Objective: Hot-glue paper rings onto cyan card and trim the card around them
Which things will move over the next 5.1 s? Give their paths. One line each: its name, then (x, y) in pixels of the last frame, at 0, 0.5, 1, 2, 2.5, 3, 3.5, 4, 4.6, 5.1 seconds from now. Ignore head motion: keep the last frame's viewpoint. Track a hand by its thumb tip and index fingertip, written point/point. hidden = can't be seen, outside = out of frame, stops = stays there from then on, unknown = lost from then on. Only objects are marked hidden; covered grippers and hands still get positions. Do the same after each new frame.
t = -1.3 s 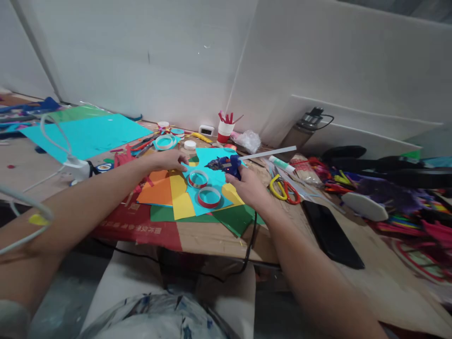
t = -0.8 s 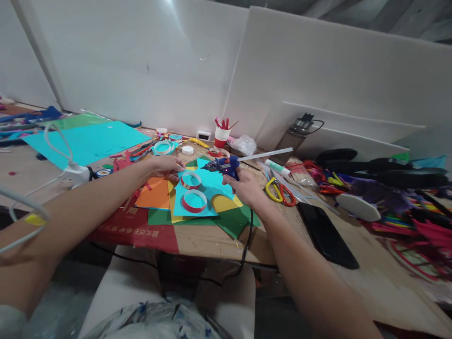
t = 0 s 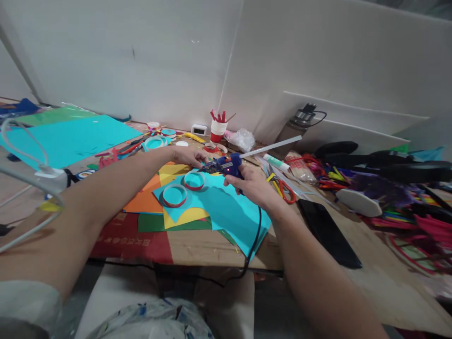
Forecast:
blue hot glue gun: (230, 165) (229, 166) (227, 165) (224, 161) (224, 166) (223, 168) (221, 169) (218, 171) stops
larger red and white paper ring: (174, 196) (180, 185) stops
left hand: (203, 171)/(207, 169) (196, 156)/(201, 152) (174, 173)/(177, 173) (196, 167)/(199, 163) (196, 173)/(202, 159) (195, 175)/(201, 162) stops
right hand: (225, 176)/(226, 182) (223, 175)/(224, 181) (222, 175)/(223, 180) (221, 171)/(220, 167) (221, 175)/(221, 172) (220, 177)/(220, 173) (219, 178)/(218, 174) (215, 178)/(214, 174) (212, 178)/(210, 174) (216, 177)/(215, 174)

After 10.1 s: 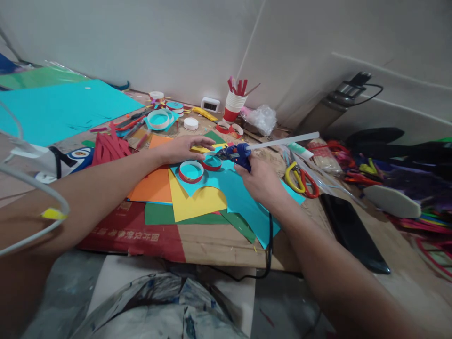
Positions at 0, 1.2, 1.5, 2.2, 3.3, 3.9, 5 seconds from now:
blue hot glue gun: (238, 154) (234, 153) (233, 152) (229, 153) stops
right hand: (237, 165)/(236, 160) (233, 164)/(231, 158) (231, 163)/(230, 160) (226, 163)/(224, 159) stops

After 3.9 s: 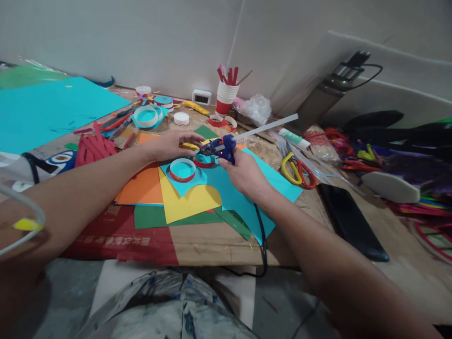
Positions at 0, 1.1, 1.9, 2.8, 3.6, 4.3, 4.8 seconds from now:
blue hot glue gun: (222, 147) (221, 148) (227, 147) (228, 149) (229, 150) (239, 148) (239, 146)
left hand: (199, 155)/(206, 141) (197, 155)/(205, 141) (199, 155)/(205, 141) (199, 153)/(205, 142) (198, 153)/(205, 142) (171, 153)/(171, 155) (166, 167)/(167, 162)
right hand: (219, 159)/(219, 154) (217, 159)/(216, 153) (225, 159)/(225, 155) (226, 161)/(225, 155) (227, 161)/(227, 156) (232, 159)/(235, 161) (231, 158)/(234, 160)

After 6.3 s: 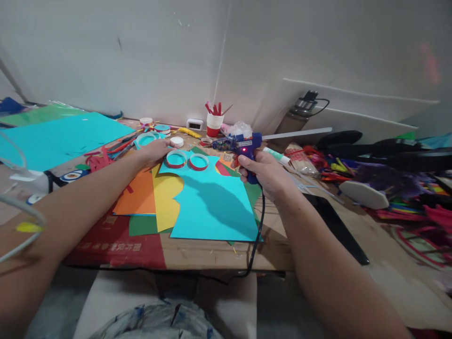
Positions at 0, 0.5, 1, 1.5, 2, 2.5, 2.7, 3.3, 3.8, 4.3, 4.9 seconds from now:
blue hot glue gun: (244, 149) (237, 154) (225, 162) (219, 157) (217, 160) (215, 161) (213, 161) stops
cyan card with cut edge: (212, 200) (209, 207) stops
left hand: (183, 153)/(180, 152) (181, 150)/(180, 151) (190, 163)/(192, 162) (190, 164)/(191, 163) (190, 165)/(191, 164) (189, 168)/(191, 169) stops
right hand: (235, 157)/(239, 162) (228, 164)/(231, 167) (220, 171)/(220, 169) (217, 167)/(217, 166) (214, 170)/(214, 166) (213, 170)/(213, 167) (212, 169)/(212, 166) (209, 171)/(209, 167) stops

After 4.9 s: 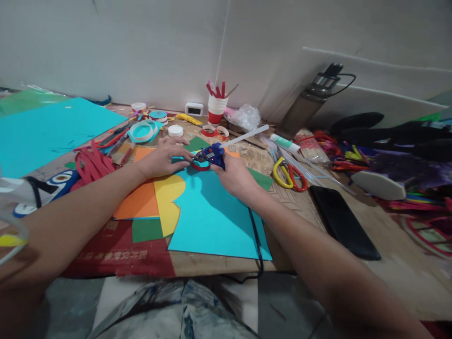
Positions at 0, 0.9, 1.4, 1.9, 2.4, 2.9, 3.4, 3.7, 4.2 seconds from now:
blue hot glue gun: (213, 154) (215, 153) (220, 152) (221, 153) (220, 155) (224, 156) stops
right hand: (212, 165)/(212, 161) (213, 163)/(213, 158) (218, 162)/(218, 158) (220, 163)/(221, 159) (219, 163)/(220, 160) (223, 165)/(224, 162) stops

